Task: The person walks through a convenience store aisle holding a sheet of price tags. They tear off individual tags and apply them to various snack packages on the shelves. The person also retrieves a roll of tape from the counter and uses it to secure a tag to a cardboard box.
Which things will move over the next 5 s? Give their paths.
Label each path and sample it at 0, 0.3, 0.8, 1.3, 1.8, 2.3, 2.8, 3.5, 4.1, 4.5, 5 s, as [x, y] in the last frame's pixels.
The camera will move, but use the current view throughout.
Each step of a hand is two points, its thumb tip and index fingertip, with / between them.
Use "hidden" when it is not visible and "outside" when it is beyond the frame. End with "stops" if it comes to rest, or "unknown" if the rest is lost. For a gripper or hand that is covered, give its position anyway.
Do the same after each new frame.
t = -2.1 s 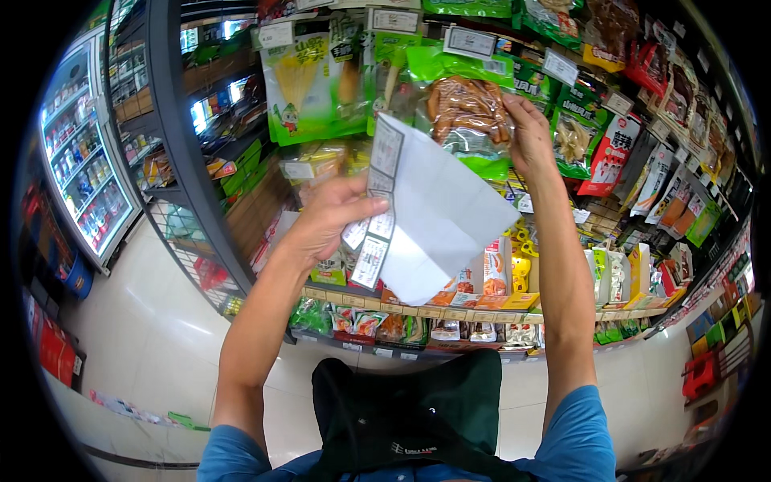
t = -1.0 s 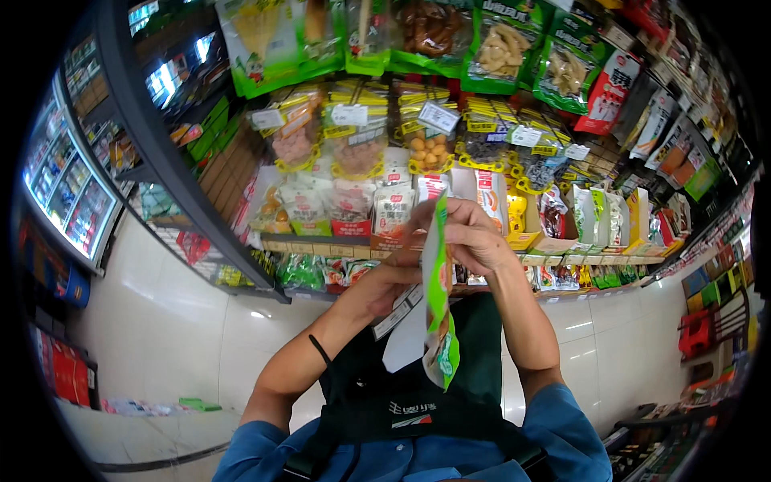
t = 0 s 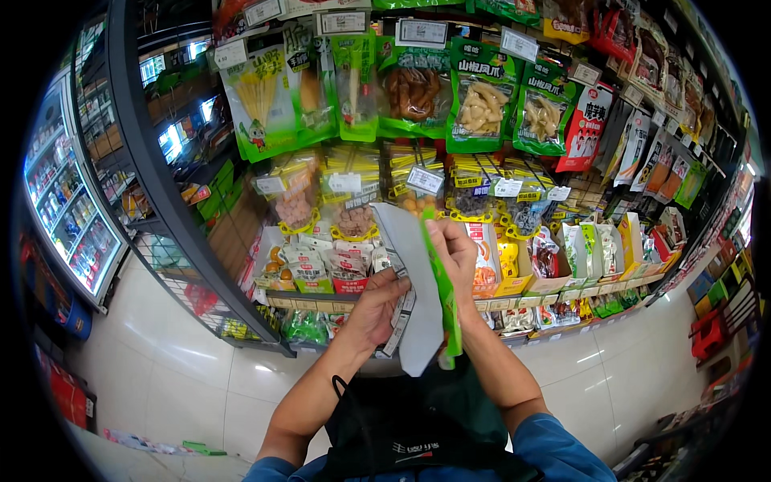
green snack package of brown chicken feet: [443, 289] [433, 290] [434, 279] [433, 145] [439, 115] [439, 94] [442, 102] [412, 97] hidden hidden hidden
white sheet with price tags: [412, 289] [405, 281] [404, 268] [363, 266] [366, 276] [367, 279] [369, 287] [354, 254] [351, 241] [372, 241] [416, 271]
small loose price tag strip: [399, 325] [394, 318] [391, 310] [361, 308] [358, 318] [358, 321] [358, 327] [347, 301] [353, 281] [381, 283] [423, 289]
left hand: [404, 281]/[414, 267] [402, 276]/[414, 260] [393, 269]/[401, 257] [352, 273]/[360, 258] [351, 280]/[358, 265] [351, 282]/[357, 268] [352, 290]/[358, 276] [332, 274]/[339, 264] [329, 262]/[334, 255] [356, 266]/[359, 259] [397, 290]/[401, 284]
right hand: [428, 224]/[421, 238] [423, 222]/[423, 224] [427, 219]/[422, 230] [471, 83]/[472, 98] [485, 61]/[486, 74] [480, 43]/[485, 53] [485, 55]/[490, 65] [445, 73]/[469, 62] [416, 127]/[426, 101] [400, 299]/[404, 295] [450, 289]/[448, 289]

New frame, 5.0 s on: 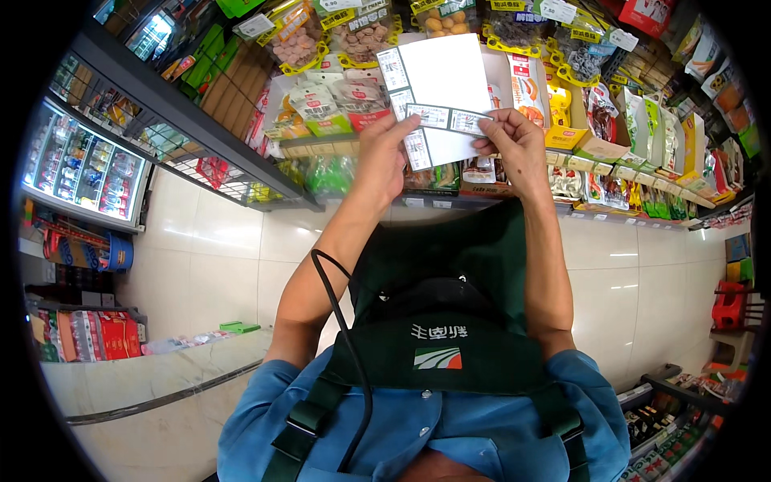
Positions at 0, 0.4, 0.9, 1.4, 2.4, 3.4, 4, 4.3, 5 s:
white sheet with price tags: [440, 96] [462, 109] [466, 112] [466, 114] [569, 122] hidden hidden hidden hidden
small loose price tag strip: [449, 119] [468, 126] [472, 129] [473, 130] [580, 147] hidden hidden hidden hidden
left hand: [416, 118]/[422, 112] [436, 125]/[443, 120] [442, 128]/[448, 120] [444, 129]/[449, 121] [551, 114]/[551, 121] unknown
right hand: [484, 122]/[482, 122] [502, 131]/[499, 129] [505, 132]/[503, 133] [506, 134]/[504, 134] [596, 145]/[588, 150] unknown

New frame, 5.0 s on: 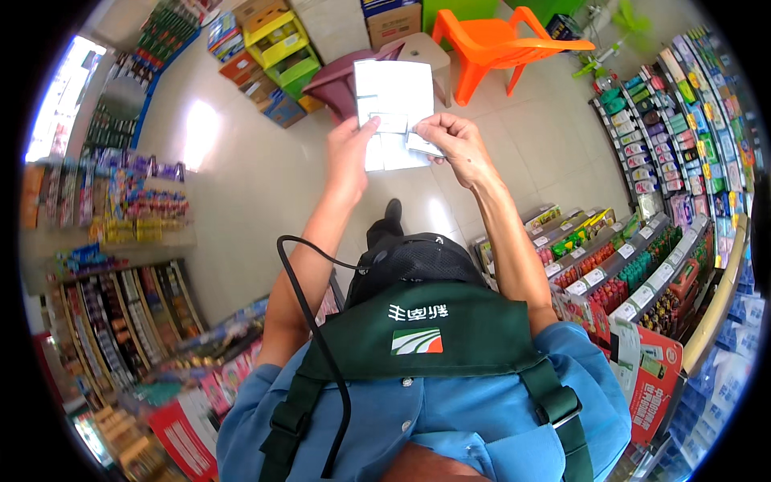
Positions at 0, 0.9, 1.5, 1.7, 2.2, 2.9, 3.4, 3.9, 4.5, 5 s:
white sheet with price tags: [395, 112] [577, 82] [623, 65] [622, 54] [598, 26] [546, 1] [544, 17] [543, 27] hidden hidden
small loose price tag strip: [412, 136] [575, 82] [619, 67] [620, 56] [598, 29] [549, 4] hidden hidden hidden hidden
left hand: [378, 122]/[384, 120] [570, 71]/[571, 76] [615, 61]/[616, 65] [616, 51]/[616, 55] [594, 25]/[594, 27] [545, 0]/[543, 2] [546, 13]/[547, 17] [546, 23]/[547, 25] [529, 21]/[530, 23] [515, 3]/[515, 3]
right hand: [421, 130]/[419, 136] [595, 97]/[590, 97] [644, 98]/[641, 100] [653, 96]/[652, 98] [637, 61]/[635, 64] outside/[569, 2] outside outside outside outside

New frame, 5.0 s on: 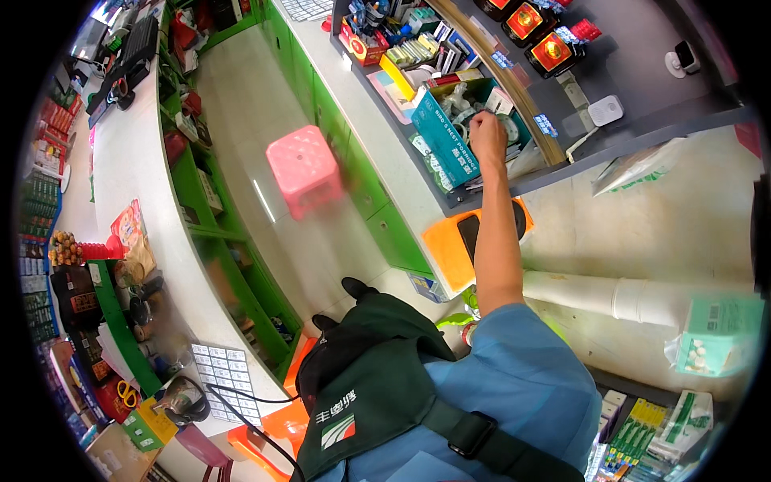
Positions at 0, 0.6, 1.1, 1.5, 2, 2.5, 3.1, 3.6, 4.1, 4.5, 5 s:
white sheet with price tags: hidden [350, 419] outside outside outside outside outside outside hidden hidden hidden
roll of clear tape: hidden hidden [325, 475] outside outside outside outside outside outside outside hidden
left hand: [308, 405]/[308, 412] [350, 428]/[349, 426] outside outside outside outside outside outside outside unknown
right hand: [473, 120]/[474, 123] [469, 72]/[481, 70] outside outside outside outside outside outside outside unknown

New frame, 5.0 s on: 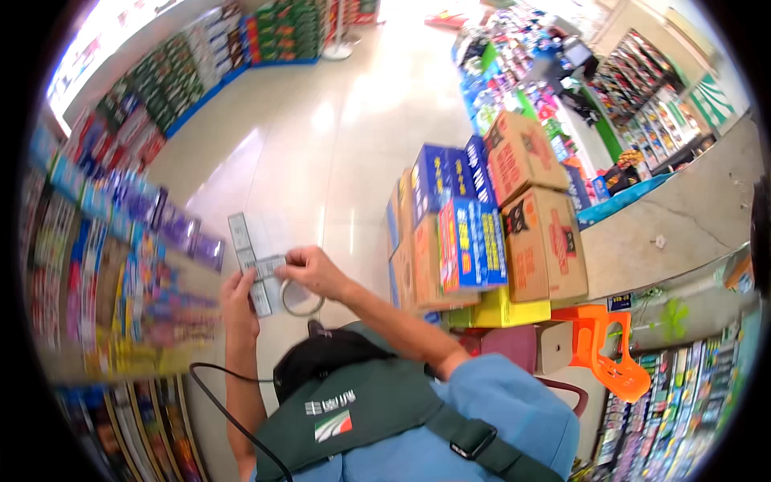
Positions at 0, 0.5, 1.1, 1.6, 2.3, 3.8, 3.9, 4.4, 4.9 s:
white sheet with price tags: [261, 263] [340, 112] [410, 54] [473, 65] [537, 139] stops
small loose price tag strip: [270, 266] [338, 130] [405, 70] [470, 90] [538, 150] [535, 137] stops
roll of clear tape: [302, 294] [344, 155] [402, 81] [451, 88] [515, 151] [515, 95] [518, 90] [513, 65] [496, 52]
left hand: [250, 270]/[257, 263] [324, 114]/[329, 119] [400, 56]/[402, 61] [469, 66]/[470, 73] [530, 136]/[523, 143] [520, 88]/[517, 95] [519, 83]/[517, 90] [510, 58]/[510, 64] [493, 51]/[494, 57]
right hand: [279, 269]/[282, 274] [341, 131]/[339, 136] [408, 70]/[405, 76] [467, 87]/[465, 90] [535, 151]/[529, 156] [535, 103]/[527, 104] [534, 97]/[530, 100] [514, 67]/[521, 70] [505, 48]/[503, 52]

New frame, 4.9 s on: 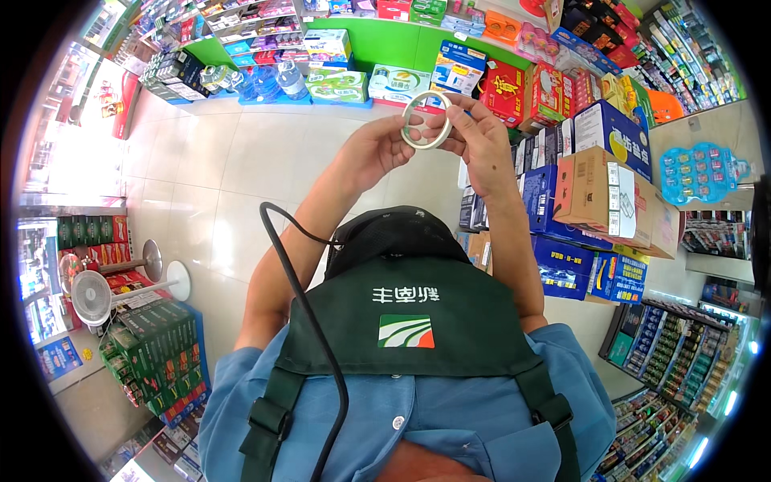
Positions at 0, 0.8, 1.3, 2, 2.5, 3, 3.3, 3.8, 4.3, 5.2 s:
roll of clear tape: [426, 120] [411, 133] [435, 132] [450, 137] [446, 142] [445, 144] [444, 143] [439, 141] [432, 166] hidden
left hand: [399, 116]/[418, 121] [395, 107]/[405, 118] [425, 131]/[433, 130] [441, 151]/[444, 142] [440, 160]/[442, 149] [439, 163]/[440, 153] [439, 161]/[439, 153] [442, 162]/[442, 157] [434, 149]/[429, 152] [429, 154]/[421, 150]
right hand: [458, 107]/[442, 103] [438, 143]/[440, 124] [441, 145]/[445, 122] [452, 142]/[453, 140] [455, 148]/[457, 146] [456, 150]/[457, 143] [457, 149]/[458, 143] [457, 146]/[458, 143] [455, 152]/[452, 149] [436, 160]/[438, 157]

